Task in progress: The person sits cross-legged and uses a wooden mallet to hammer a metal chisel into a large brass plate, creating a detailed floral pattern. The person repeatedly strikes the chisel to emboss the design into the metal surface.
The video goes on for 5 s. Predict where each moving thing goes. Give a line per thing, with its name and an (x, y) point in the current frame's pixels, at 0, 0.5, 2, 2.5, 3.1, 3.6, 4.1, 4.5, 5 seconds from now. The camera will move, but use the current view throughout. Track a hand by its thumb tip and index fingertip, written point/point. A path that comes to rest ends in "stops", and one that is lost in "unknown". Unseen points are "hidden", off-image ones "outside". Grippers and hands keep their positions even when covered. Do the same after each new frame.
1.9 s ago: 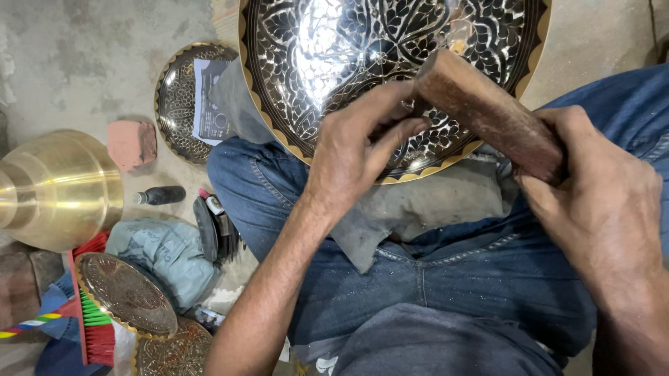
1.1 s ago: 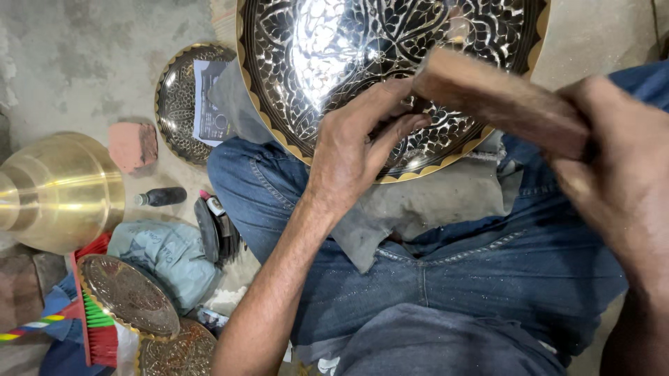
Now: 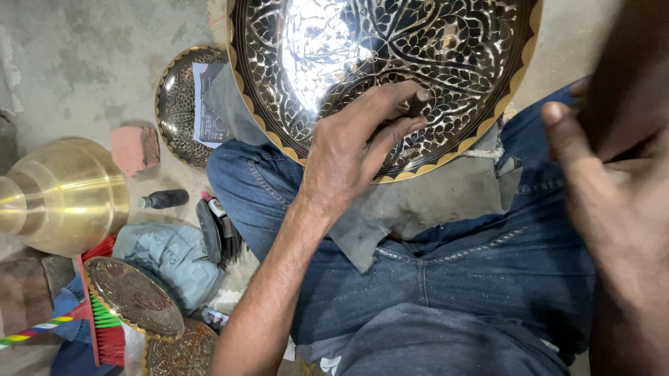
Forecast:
wooden mallet: (627, 78) (516, 88) (611, 85) (584, 67) (487, 115) (580, 126) (589, 137) (517, 111) (485, 120)
small metal chisel: (418, 101) (417, 102) (414, 101) (412, 105) (400, 106) (343, 171) (330, 141) (396, 98) (398, 100)
left hand: (418, 129)/(419, 93) (418, 127)/(417, 89) (413, 130)/(412, 95) (411, 134)/(407, 97) (404, 131)/(400, 94) (386, 175)/(372, 142) (354, 150)/(341, 120) (399, 126)/(398, 89) (401, 130)/(399, 94)
right hand: (558, 124)/(583, 109) (542, 137)/(571, 116) (544, 136)/(572, 122) (530, 131)/(587, 105) (526, 159)/(543, 121) (510, 194)/(494, 174) (518, 184)/(518, 185) (494, 172)/(523, 158) (507, 173)/(526, 119)

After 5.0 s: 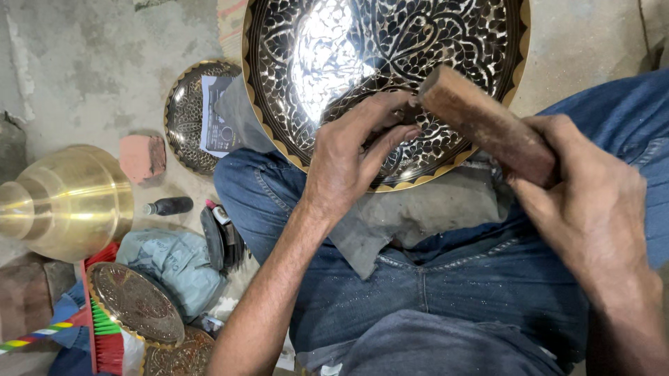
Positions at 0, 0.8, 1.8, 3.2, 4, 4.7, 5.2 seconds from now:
wooden mallet: (491, 127) (522, 107) (506, 106) (537, 109) (490, 125) (522, 120) (558, 106)
small metal chisel: (408, 109) (415, 110) (415, 111) (416, 111) (413, 118) (422, 112) (423, 113)
right hand: (514, 179)/(530, 126) (533, 162)/(549, 114) (530, 149)/(550, 112) (533, 165)/(553, 126) (516, 166)/(540, 127) (524, 169)/(550, 135) (509, 162)/(548, 132)

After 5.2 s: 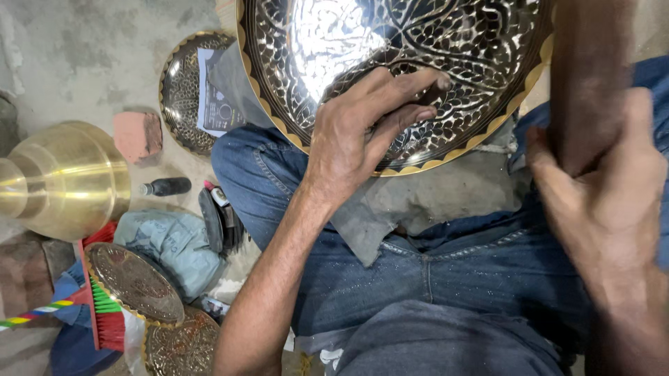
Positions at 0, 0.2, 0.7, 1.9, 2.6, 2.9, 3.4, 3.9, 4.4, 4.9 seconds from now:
wooden mallet: (590, 84) (574, 89) (604, 87) (532, 97) (520, 100) (539, 74) (448, 50) (454, 20) (444, 30) (444, 45)
small metal chisel: (435, 90) (435, 88) (437, 88) (434, 86) (436, 87) (365, 94) (362, 96) (363, 84) (368, 84) (366, 89)
left hand: (426, 119)/(434, 79) (425, 117)/(434, 76) (426, 114)/(435, 71) (429, 114)/(438, 71) (424, 118)/(428, 73) (394, 95)/(391, 69) (376, 101)/(357, 73) (380, 97)/(363, 77) (379, 98)/(364, 78) (378, 96)/(365, 84)
right hand: (528, 146)/(575, 113) (539, 162)/(577, 124) (533, 146)/(588, 107) (536, 145)/(571, 100) (533, 161)/(562, 113) (546, 133)/(581, 86) (506, 55)/(511, 11) (506, 45)/(516, 2) (507, 61)/outside (511, 48)/(523, 12)

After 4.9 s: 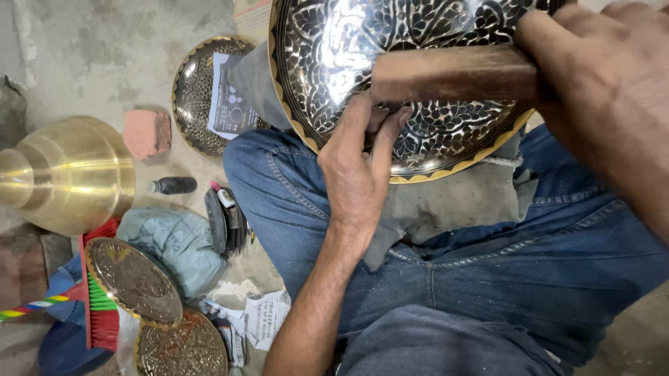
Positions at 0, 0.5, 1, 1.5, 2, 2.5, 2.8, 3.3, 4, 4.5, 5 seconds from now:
wooden mallet: (460, 73) (468, 48) (589, 34) (473, 63) (510, 53) (462, 90) (468, 86) (504, 77) (524, 77) (483, 89) (479, 102)
small metal chisel: (385, 109) (391, 98) (392, 97) (393, 96) (395, 97) (391, 108) (399, 101) (401, 98) (403, 97) (404, 98) (403, 105)
left hand: (396, 116)/(385, 105) (399, 115)/(384, 90) (399, 116)/(386, 88) (400, 114)/(388, 90) (397, 117)/(386, 89) (394, 119)/(387, 89) (401, 119)/(391, 93) (400, 121)/(388, 90) (401, 120)/(391, 89) stops
right hand: (523, 80)/(535, 48) (524, 97)/(528, 47) (530, 71)/(533, 50) (518, 103)/(530, 58) (522, 119)/(527, 62) (518, 123)/(535, 79) (517, 129)/(534, 83) (522, 145)/(536, 97) (515, 137)/(545, 90) (519, 146)/(549, 92) (526, 147)/(546, 106)

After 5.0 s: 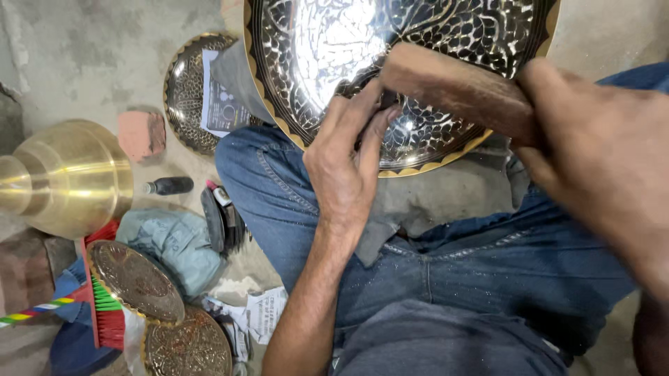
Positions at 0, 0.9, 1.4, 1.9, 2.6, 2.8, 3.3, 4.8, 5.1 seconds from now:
wooden mallet: (465, 92) (476, 108) (625, 27) (556, 17) (569, 34) (569, 45) (560, 55) (462, 66) (462, 56)
small metal chisel: (387, 98) (384, 101) (257, 133) (333, 117) (363, 124) (391, 159) (468, 253) (377, 113) (377, 110)
left hand: (388, 115)/(376, 82) (389, 115)/(381, 80) (268, 130)/(246, 114) (359, 123)/(343, 100) (372, 130)/(369, 110) (372, 168)/(361, 146) (459, 246)/(452, 228) (392, 123)/(370, 99) (389, 123)/(369, 99)
right hand: (515, 138)/(534, 95) (528, 151)/(551, 113) (541, 72)/(595, 30) (509, 86)/(556, 40) (506, 94)/(550, 52) (511, 102)/(560, 62) (507, 108)/(559, 79) (526, 65)/(511, 14) (511, 62)/(515, 14)

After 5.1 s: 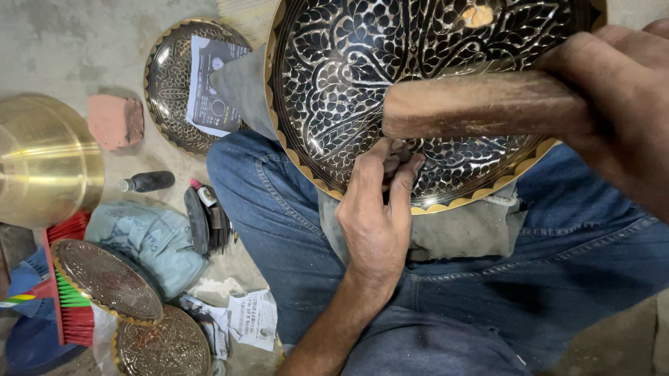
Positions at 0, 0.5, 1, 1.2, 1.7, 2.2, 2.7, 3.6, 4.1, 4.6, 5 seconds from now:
wooden mallet: (486, 104) (480, 114) (482, 91) (488, 87) (479, 106) (496, 74) (493, 74) (479, 105) (483, 127) (473, 125) (473, 127)
small metal chisel: (397, 150) (396, 159) (398, 149) (399, 149) (401, 150) (400, 149) (400, 150) (400, 151) (392, 164) stops
right hand: (535, 122)/(546, 75) (538, 122)/(539, 70) (539, 110)/(546, 64) (537, 109)/(547, 59) (533, 132)/(538, 85) (529, 123)/(522, 72) (532, 121)/(538, 57) (536, 133)/(536, 90) (557, 138)/(547, 90) (550, 133)/(541, 87) (544, 139)/(541, 89)

